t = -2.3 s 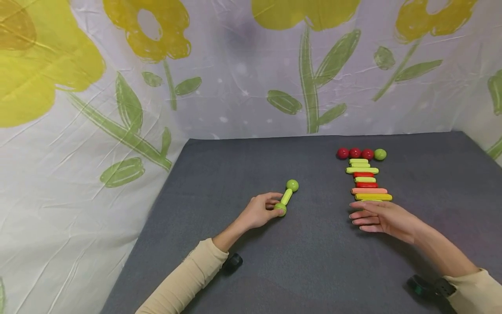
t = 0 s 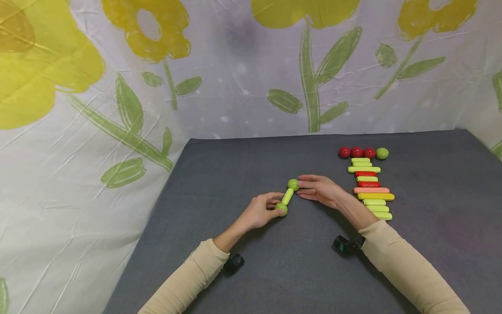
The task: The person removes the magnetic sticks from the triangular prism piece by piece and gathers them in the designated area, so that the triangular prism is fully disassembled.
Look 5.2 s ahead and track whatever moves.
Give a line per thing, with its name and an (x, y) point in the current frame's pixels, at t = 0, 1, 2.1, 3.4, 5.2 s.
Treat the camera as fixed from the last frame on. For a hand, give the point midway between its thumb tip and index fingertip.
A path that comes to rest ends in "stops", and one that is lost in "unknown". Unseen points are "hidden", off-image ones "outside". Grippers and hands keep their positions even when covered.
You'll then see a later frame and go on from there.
green magnetic ball: (293, 185) (293, 185) (310, 174) (370, 155) (394, 153)
right hand: (293, 180) (285, 183) (302, 172) (362, 151) (388, 150)

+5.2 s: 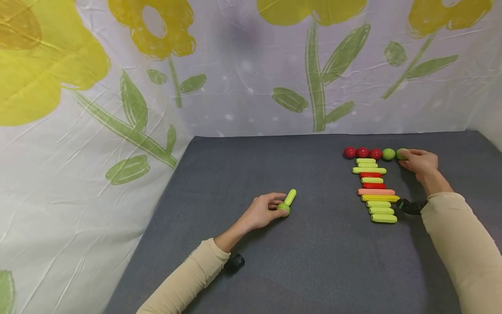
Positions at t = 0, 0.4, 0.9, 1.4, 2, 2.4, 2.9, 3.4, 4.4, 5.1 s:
right hand: (395, 151) (394, 150) (397, 149) (398, 150) (402, 150) (402, 150) (406, 147) (390, 142) (341, 160) (311, 177)

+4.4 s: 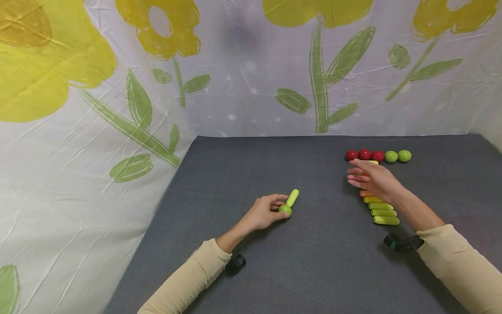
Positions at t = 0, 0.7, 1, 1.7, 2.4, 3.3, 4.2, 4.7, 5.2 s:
short lime-green magnetic stick: (293, 198) (293, 198) (293, 198) (293, 198) (292, 198) (294, 197) (306, 191) (319, 196) (336, 201)
right hand: (344, 161) (313, 178) (303, 184) (290, 193) (285, 196) (287, 195) (300, 186) (312, 190) (330, 193)

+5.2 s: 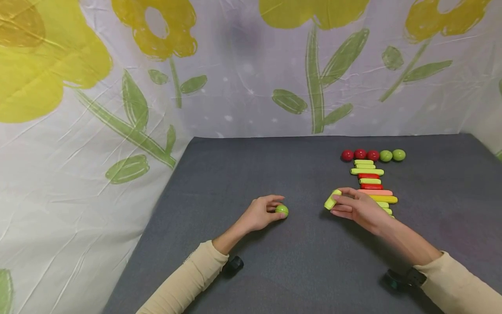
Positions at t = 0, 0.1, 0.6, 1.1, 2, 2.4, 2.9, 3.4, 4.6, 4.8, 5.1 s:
short lime-green magnetic stick: (333, 200) (337, 199) (354, 202) (371, 209) (381, 220) (384, 224) stops
green magnetic ball: (282, 211) (282, 211) (282, 211) (282, 211) (282, 210) (282, 211) (283, 211) (282, 211) (286, 204) (293, 196) (302, 186)
left hand: (278, 206) (278, 206) (278, 206) (279, 206) (279, 206) (279, 205) (279, 206) (280, 205) (284, 200) (289, 191) (297, 181)
right hand: (327, 193) (331, 192) (347, 195) (367, 202) (378, 216) (381, 221) (384, 223) (387, 222) (375, 231) stops

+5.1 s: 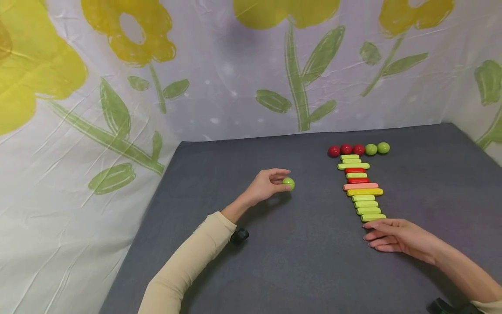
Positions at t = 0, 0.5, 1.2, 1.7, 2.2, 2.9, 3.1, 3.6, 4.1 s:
green magnetic ball: (289, 184) (302, 173) (311, 164) (314, 160) (317, 159) (323, 154) stops
left hand: (284, 180) (296, 169) (306, 159) (308, 156) (312, 155) (315, 151) (317, 151) (311, 146) (274, 137)

